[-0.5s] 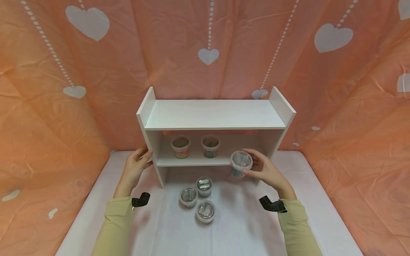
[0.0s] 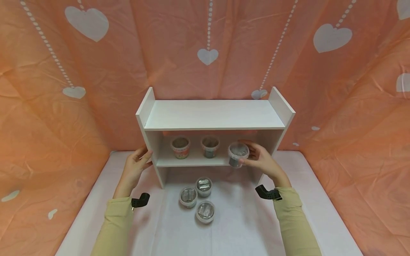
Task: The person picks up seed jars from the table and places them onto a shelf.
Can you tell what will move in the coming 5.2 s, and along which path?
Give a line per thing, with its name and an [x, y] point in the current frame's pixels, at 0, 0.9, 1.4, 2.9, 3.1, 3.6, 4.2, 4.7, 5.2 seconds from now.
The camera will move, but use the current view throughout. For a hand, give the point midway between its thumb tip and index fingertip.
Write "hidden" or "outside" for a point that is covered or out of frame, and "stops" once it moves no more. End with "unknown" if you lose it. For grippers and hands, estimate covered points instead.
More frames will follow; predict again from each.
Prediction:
clear lidded seed jar with dark and red label: [238, 154] [238, 147] stops
right hand: [237, 152] [237, 142] [236, 142] [249, 160] [246, 168] [232, 181] [213, 197] [208, 202] [204, 206]

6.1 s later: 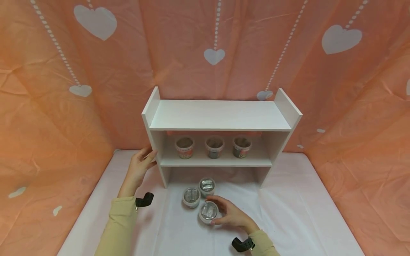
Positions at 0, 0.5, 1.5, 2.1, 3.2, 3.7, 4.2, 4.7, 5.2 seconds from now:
clear lidded seed jar with teal label: [209, 213] [209, 213] [212, 210] [216, 198] [213, 160] [207, 144] [204, 131] [200, 118] [194, 108]
right hand: [206, 211] [207, 211] [209, 209] [214, 196] [210, 158] [204, 141] [201, 126] [197, 111] [190, 101]

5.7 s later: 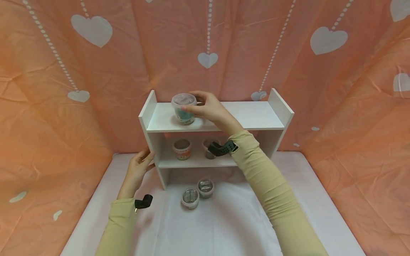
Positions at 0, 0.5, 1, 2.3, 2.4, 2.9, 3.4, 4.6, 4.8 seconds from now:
right hand: [181, 100] [179, 99] [179, 98] [213, 112] [215, 114] [223, 127] [222, 148] [223, 177] [222, 179]

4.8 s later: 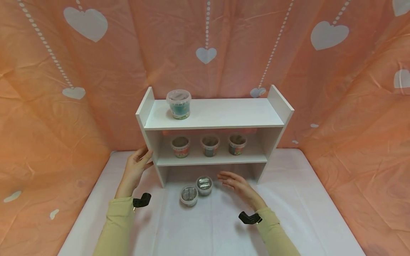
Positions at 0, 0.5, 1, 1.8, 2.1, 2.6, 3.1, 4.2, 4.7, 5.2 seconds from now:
clear lidded seed jar with dark and green label: [204, 186] [204, 186] [204, 186] [204, 186] [204, 185] [204, 185] [206, 186] [213, 188] [214, 183] [219, 171]
right hand: [221, 177] [217, 183] [212, 185] [205, 184] [204, 184] [204, 185] [206, 185] [212, 187] [214, 181] [218, 169]

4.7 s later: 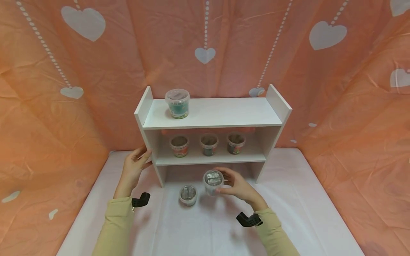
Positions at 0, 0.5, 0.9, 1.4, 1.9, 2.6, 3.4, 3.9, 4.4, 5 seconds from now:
clear lidded seed jar with dark and green label: [213, 182] [218, 170] [218, 162] [215, 145] [216, 130] [216, 111] [213, 103] [209, 102] stops
right hand: [212, 180] [217, 168] [217, 160] [215, 142] [216, 125] [215, 106] [211, 97] [208, 95] [209, 96] [225, 95]

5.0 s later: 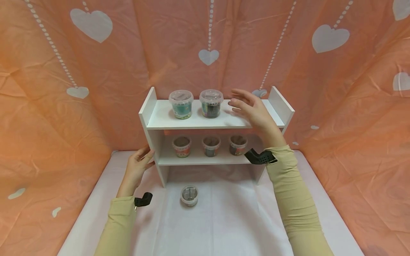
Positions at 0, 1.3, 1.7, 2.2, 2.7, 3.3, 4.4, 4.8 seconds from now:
right hand: [228, 96] [228, 142] [219, 158] [210, 176] [201, 185] [196, 188] [190, 193] [189, 193]

